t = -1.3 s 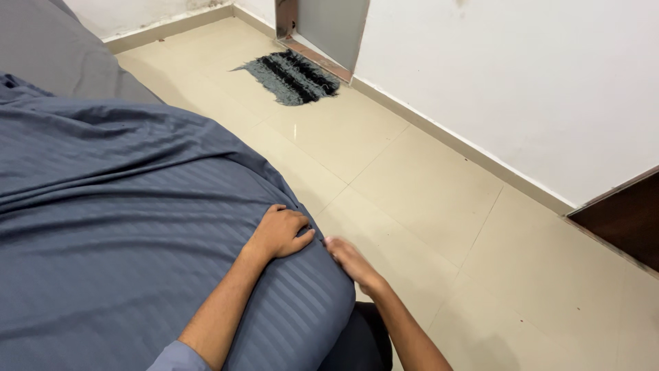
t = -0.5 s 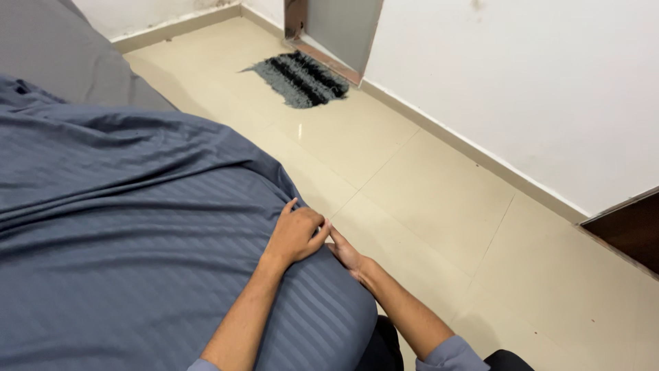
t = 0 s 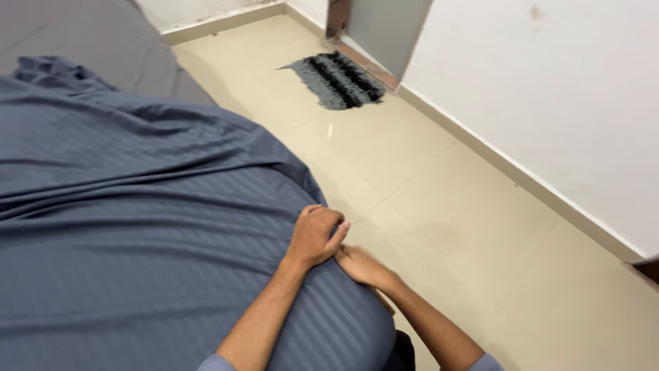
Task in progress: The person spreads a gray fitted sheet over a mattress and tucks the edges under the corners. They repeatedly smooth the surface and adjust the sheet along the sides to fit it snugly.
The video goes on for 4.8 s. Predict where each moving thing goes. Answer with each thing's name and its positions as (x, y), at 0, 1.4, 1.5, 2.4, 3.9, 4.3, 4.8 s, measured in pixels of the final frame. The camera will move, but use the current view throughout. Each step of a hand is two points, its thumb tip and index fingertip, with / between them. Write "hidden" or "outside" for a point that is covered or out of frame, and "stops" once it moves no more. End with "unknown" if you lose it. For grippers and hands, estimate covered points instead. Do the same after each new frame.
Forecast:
blue-gray striped fitted sheet: (154, 216) (140, 224) (142, 222) (172, 223) (112, 302) outside outside
left hand: (346, 224)/(342, 221) (340, 212)/(333, 219) (346, 221)/(338, 228) (346, 235)/(338, 230) outside outside outside
right hand: (330, 245)/(327, 250) (344, 245)/(337, 232) (343, 252)/(338, 241) (341, 237)/(338, 244) (373, 353)/(364, 326) outside outside

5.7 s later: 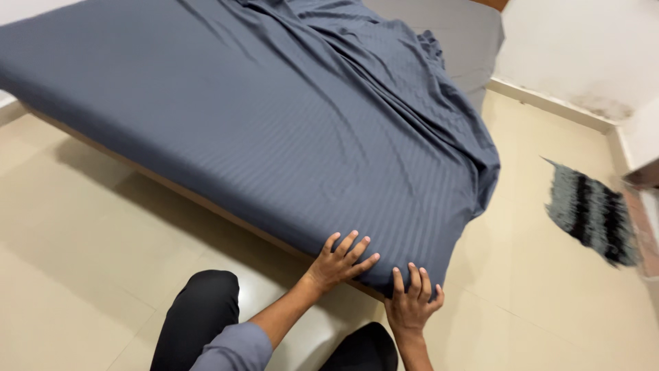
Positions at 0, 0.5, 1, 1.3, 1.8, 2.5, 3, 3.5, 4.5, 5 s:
blue-gray striped fitted sheet: (273, 118) (271, 109) (270, 97) (265, 90) (281, 93) (289, 92) (265, 87) (247, 82) (234, 44) (208, 31)
left hand: (363, 261)/(378, 254) (282, 244)/(279, 237) (271, 244)/(268, 243) (250, 193)/(243, 180) (316, 212)/(307, 176) (257, 163)/(254, 139) (247, 164)/(241, 140) (245, 160)/(232, 127) (131, 85)/(106, 72) (94, 64)/(56, 52)
right hand: (398, 287)/(397, 272) (381, 317)/(384, 310) (379, 291)/(388, 289) (332, 238)/(356, 217) (405, 245)/(443, 244) (439, 253)/(441, 261) (340, 211)/(359, 195) (244, 147)/(256, 130) (155, 89)/(161, 71) (107, 58)/(114, 40)

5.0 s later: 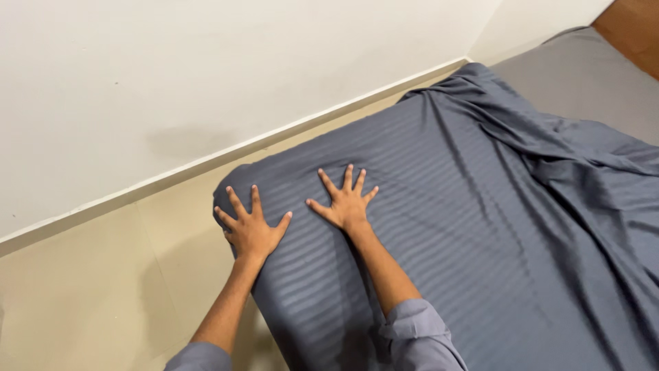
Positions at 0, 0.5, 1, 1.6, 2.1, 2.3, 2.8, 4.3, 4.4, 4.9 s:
blue-gray striped fitted sheet: (463, 222) (442, 203) (443, 204) (442, 204) (479, 236) (488, 242) (509, 269) outside outside outside
left hand: (290, 218)/(253, 189) (258, 190)/(233, 185) (228, 204)/(237, 210) (313, 246)/(295, 217) (298, 246)/(285, 219) (294, 241)/(281, 221) (270, 309)/(284, 299) outside outside outside
right hand: (306, 205)/(321, 172) (292, 161)/(305, 151) (299, 159)/(307, 153) (300, 156)/(308, 147) (316, 240)/(336, 206) (333, 301)/(370, 261) outside/(310, 305) outside outside outside

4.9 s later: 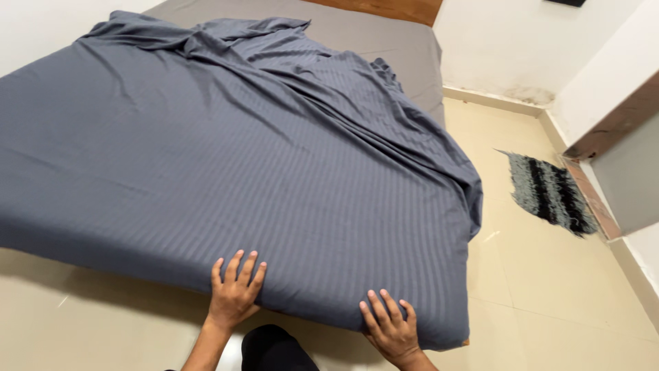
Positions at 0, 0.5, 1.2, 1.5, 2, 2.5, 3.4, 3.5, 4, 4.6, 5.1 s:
blue-gray striped fitted sheet: (242, 160) (267, 151) (280, 154) (284, 154) (282, 154) (281, 151) (285, 149) (285, 148) (293, 145) (284, 148) (289, 152)
left hand: (258, 298)/(263, 263) (305, 311)/(291, 249) (360, 267)/(340, 228) (361, 268)/(339, 228) (363, 270)/(342, 229) stops
right hand: (362, 322)/(363, 301) (365, 323)/(352, 296) (445, 272)/(447, 267) (448, 257)/(469, 250) (447, 233)/(456, 232) (424, 212)/(453, 205) (457, 219)/(478, 220) (459, 231)/(464, 233) (468, 211)/(434, 225) (454, 206)/(434, 215) (430, 240)/(453, 230)

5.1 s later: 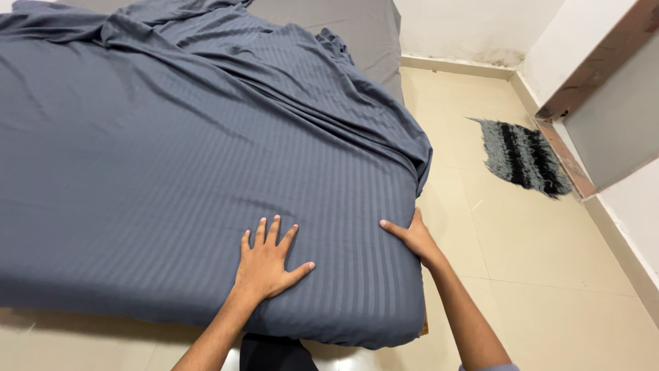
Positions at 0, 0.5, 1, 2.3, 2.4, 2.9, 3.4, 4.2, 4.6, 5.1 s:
blue-gray striped fitted sheet: (216, 149) (214, 151) (231, 154) (165, 166) (164, 170) (169, 173) (162, 170) (158, 163) (165, 161) (163, 161)
left hand: (312, 267)/(291, 226) (312, 263)/(293, 223) (308, 266)/(290, 229) (155, 267)/(126, 243) (196, 299)/(174, 257) (235, 319)/(230, 282) (226, 325)/(233, 284) (241, 286)/(225, 253) (185, 257)/(167, 237) (216, 303)/(201, 272)
right hand: (384, 224)/(410, 209) (400, 206)/(401, 218) (430, 314)/(417, 300) (378, 252)/(389, 225) (378, 253)/(390, 226) (331, 345)/(311, 301) (339, 317)/(317, 312) (328, 312)/(322, 263) (352, 260)/(363, 241) (346, 335)/(369, 297)

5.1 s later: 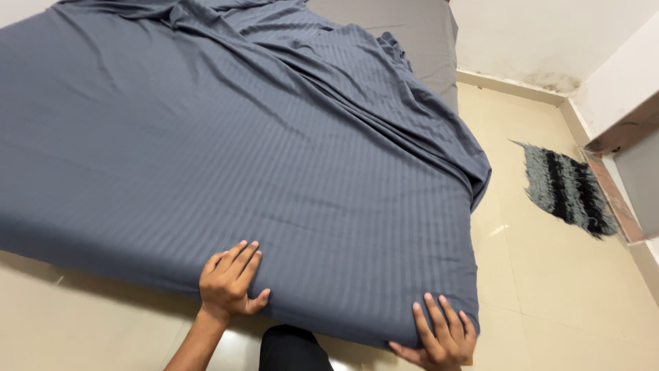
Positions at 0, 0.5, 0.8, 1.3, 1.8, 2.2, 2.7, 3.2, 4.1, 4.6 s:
blue-gray striped fitted sheet: (237, 139) (227, 142) (223, 146) (225, 158) (228, 155) (229, 147) (229, 132) (195, 95) (202, 103) (202, 103)
left hand: (273, 283)/(257, 250) (242, 286)/(226, 248) (189, 282)/(156, 270) (176, 269)/(181, 269) (180, 267)/(164, 277) (264, 247)/(242, 217) (271, 240)/(254, 202) (271, 232)/(251, 202) outside/(519, 279) outside
right hand: (389, 334)/(416, 301) (409, 323)/(433, 297) (453, 309)/(473, 299) (446, 309)/(471, 303) (376, 342)/(394, 304) (368, 334)/(359, 301) (387, 315)/(392, 263) (382, 281)/(381, 246) (508, 207)/(503, 211) outside/(649, 192)

